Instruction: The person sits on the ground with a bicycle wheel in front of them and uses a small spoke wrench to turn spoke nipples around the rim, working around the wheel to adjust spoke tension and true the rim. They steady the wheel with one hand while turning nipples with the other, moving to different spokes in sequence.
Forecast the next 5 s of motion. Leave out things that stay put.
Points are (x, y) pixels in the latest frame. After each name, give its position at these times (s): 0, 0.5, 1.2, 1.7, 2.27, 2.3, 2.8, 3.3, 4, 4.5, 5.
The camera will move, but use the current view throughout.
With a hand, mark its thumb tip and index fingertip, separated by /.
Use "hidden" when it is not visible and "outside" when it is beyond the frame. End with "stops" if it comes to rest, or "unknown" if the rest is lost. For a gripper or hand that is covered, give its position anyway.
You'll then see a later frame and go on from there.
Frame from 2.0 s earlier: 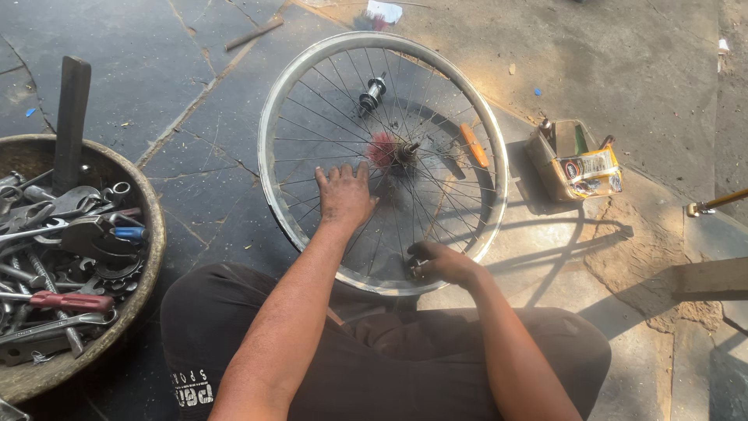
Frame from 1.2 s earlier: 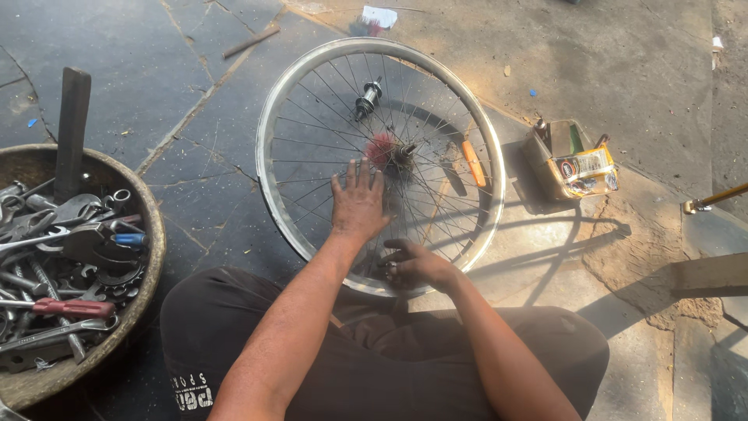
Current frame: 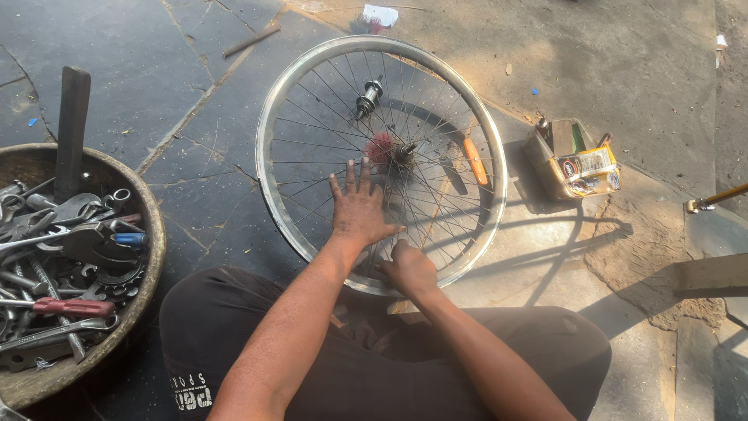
left hand: (402, 232)/(378, 187) (402, 234)/(376, 189) (401, 233)/(375, 191) (401, 233)/(376, 191) (401, 232)/(377, 187) (401, 232)/(378, 185) (403, 229)/(374, 190) (403, 230)/(377, 185) (404, 229)/(373, 199) stops
right hand: (377, 269)/(398, 258) (397, 268)/(388, 248) (395, 274)/(388, 258) (382, 264)/(397, 249) (388, 268)/(398, 254) (386, 267)/(403, 253) (403, 270)/(391, 252) (378, 266)/(400, 256) (404, 271)/(386, 251) (388, 267)/(387, 250) (395, 269)/(383, 256)

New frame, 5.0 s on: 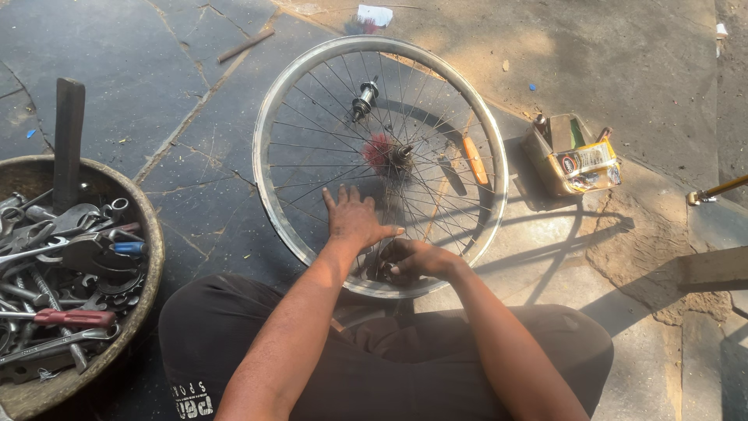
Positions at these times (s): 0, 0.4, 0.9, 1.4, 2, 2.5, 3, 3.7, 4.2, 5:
left hand: (401, 232)/(367, 204) (400, 231)/(363, 201) (401, 230)/(369, 203) (400, 228)/(374, 210) (368, 219)/(364, 203) (399, 227)/(375, 202) stops
right hand: (395, 270)/(383, 258) (388, 259)/(399, 247) (383, 273)/(383, 260) (381, 270)/(390, 260) (383, 268)/(383, 256) (381, 265)/(382, 251) (395, 267)/(388, 261) (387, 268)/(397, 264) (398, 269)/(383, 254) (388, 264)/(391, 252)

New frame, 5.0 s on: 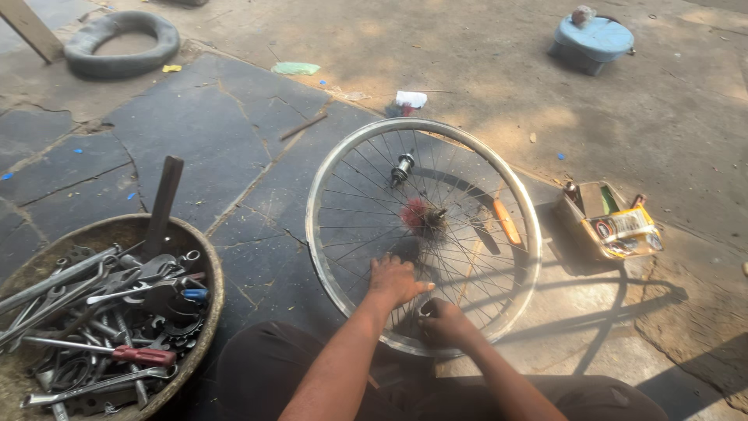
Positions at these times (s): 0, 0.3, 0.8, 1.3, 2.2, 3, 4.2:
silver spoked bicycle wheel: (423, 237) (423, 235) (424, 235) (420, 231) (421, 228) (419, 227) (413, 225)
left hand: (433, 286)/(408, 268) (434, 285)/(409, 268) (434, 287)/(408, 267) (431, 290)/(407, 269) (405, 280)/(403, 265) (419, 285)/(406, 266) (431, 283)/(406, 265)
right hand: (423, 323)/(427, 312) (423, 312)/(435, 296) (427, 336)/(417, 321) (422, 322)/(438, 315) (438, 338)/(419, 323) (423, 316)/(429, 312) (432, 334)/(414, 319)

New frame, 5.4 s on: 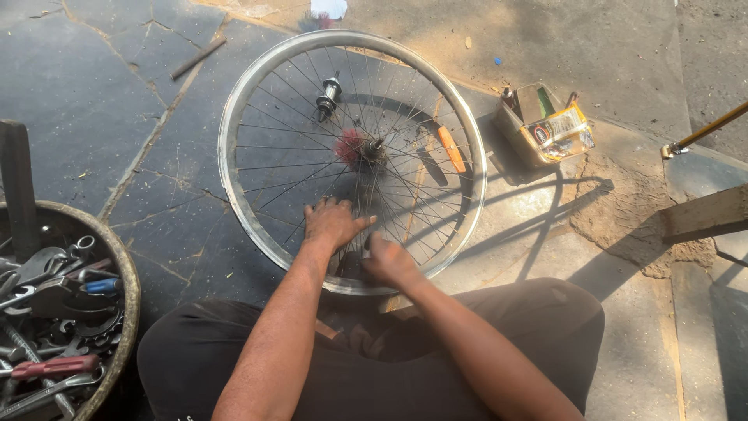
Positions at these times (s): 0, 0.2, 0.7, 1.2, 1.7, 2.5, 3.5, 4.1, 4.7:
small metal spoke wrench: (366, 257) (372, 267) (374, 267) (376, 267) (370, 267) (364, 271) (382, 271) (383, 273) (387, 268)
left hand: (374, 220)/(348, 204) (374, 221)/(347, 205) (374, 222)/(347, 206) (373, 222)/(346, 205) (379, 211)/(349, 174) (363, 210)/(328, 155) (372, 212)/(328, 160) (372, 212)/(330, 160) (368, 207)/(321, 161)
right hand: (365, 260)/(373, 244) (376, 269)/(361, 250) (365, 259)/(372, 249) (375, 267)/(366, 260) (362, 265)/(365, 260) (359, 267)/(363, 262) (382, 276)/(375, 258) (383, 280)/(376, 260) (388, 267)/(375, 252)

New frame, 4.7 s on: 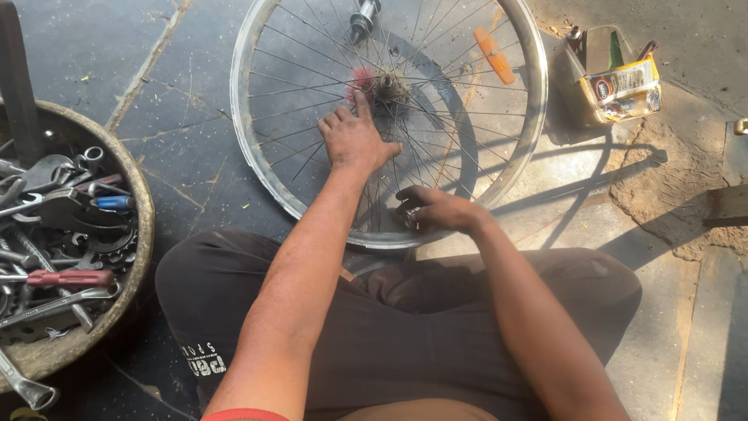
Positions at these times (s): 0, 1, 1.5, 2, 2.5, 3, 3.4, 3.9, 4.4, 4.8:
small metal spoke wrench: (410, 218) (407, 217) (398, 211) (401, 218) (397, 205) (398, 215) (401, 206) (398, 213) (398, 216) (390, 210)
right hand: (412, 217)/(399, 199) (413, 220)/(393, 204) (397, 220)/(395, 200) (402, 226)/(393, 205) (397, 212)/(400, 200) (397, 218)/(400, 206) (397, 217)/(399, 196) (395, 219)/(394, 200) (393, 227)/(393, 201) (395, 211)/(399, 195)

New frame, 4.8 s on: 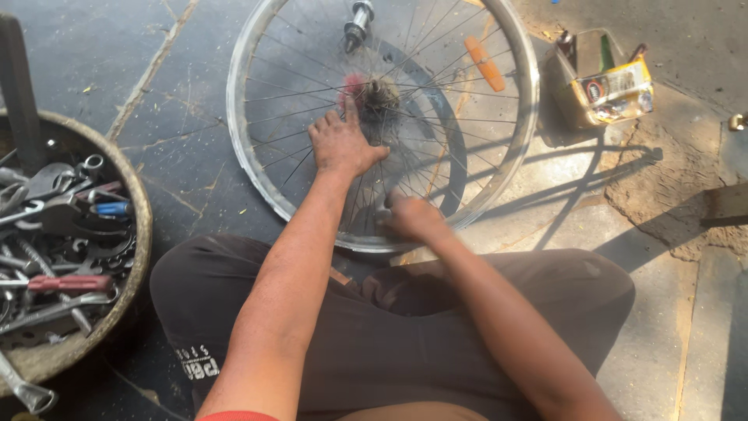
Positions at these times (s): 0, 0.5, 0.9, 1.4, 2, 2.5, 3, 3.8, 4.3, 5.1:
small metal spoke wrench: (386, 214) (390, 212) (394, 210) hidden hidden hidden (406, 221) (403, 223) hidden hidden
right hand: (390, 214)/(394, 199) (389, 221)/(397, 207) (392, 219)/(388, 197) (391, 216)/(397, 204) (397, 216)/(397, 212) (405, 223)/(398, 214) (403, 232)/(402, 212) (402, 238)/(400, 218) (393, 242)/(400, 221) (399, 260)/(399, 225)

